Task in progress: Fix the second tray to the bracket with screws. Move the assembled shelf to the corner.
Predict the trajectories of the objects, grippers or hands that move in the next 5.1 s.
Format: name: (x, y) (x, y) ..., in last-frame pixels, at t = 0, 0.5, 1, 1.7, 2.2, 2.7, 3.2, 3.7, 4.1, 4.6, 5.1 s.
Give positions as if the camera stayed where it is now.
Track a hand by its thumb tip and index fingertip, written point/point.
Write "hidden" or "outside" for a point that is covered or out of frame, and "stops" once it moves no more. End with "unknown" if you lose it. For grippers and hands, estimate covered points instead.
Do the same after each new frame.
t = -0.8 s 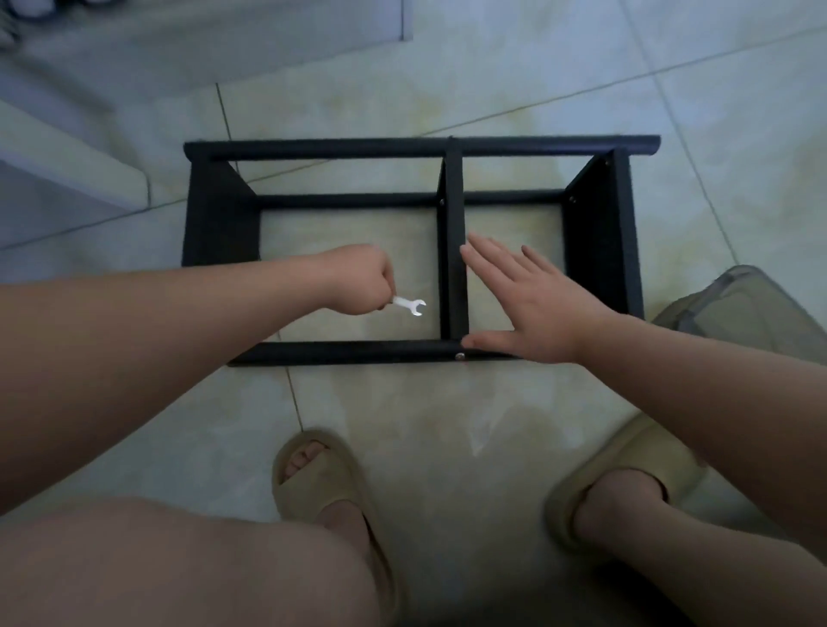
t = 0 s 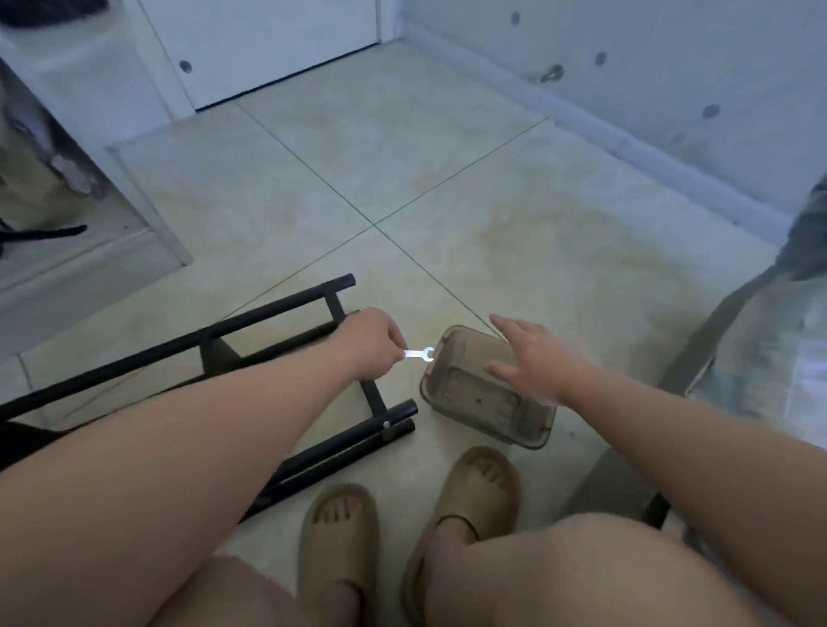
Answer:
small silver wrench: (419, 354) (435, 373) (447, 388) (447, 388) (447, 388) (447, 388) hidden hidden hidden hidden hidden
black three-tier shelf: (222, 358) (222, 358) (222, 358) (236, 394) (223, 362) (184, 222) (293, 183) (280, 179) (291, 161) stops
left hand: (399, 349)/(408, 355) (464, 371)/(466, 369) (386, 376)/(391, 375) (320, 456)/(326, 434) (279, 379)/(285, 369) (188, 227)/(178, 198) (164, 158)/(145, 133) (116, 161)/(102, 132) (82, 236)/(30, 190) (84, 394)/(15, 341) (114, 371)/(73, 347)
right hand: (484, 360)/(491, 310) (502, 398)/(504, 377) (460, 365)/(458, 338) (410, 425)/(397, 404) (387, 343)/(376, 336) (244, 62)/(203, 39) outside outside (32, 140)/(5, 18) (161, 357)/(161, 259) (164, 335)/(181, 285)

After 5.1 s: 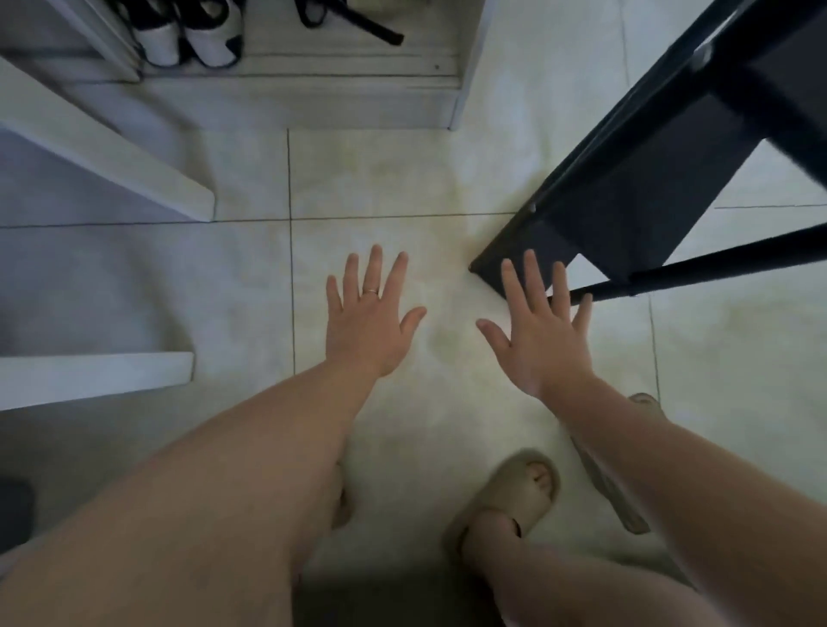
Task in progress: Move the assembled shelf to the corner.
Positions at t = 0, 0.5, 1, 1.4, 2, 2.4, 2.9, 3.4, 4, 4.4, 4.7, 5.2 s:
black three-tier shelf: (653, 181) (653, 181) (653, 181) (653, 181) (643, 171) (737, 91) outside outside outside outside outside outside
left hand: (419, 301)/(396, 252) (417, 152)/outside unknown
right hand: (483, 315)/(512, 263) outside unknown

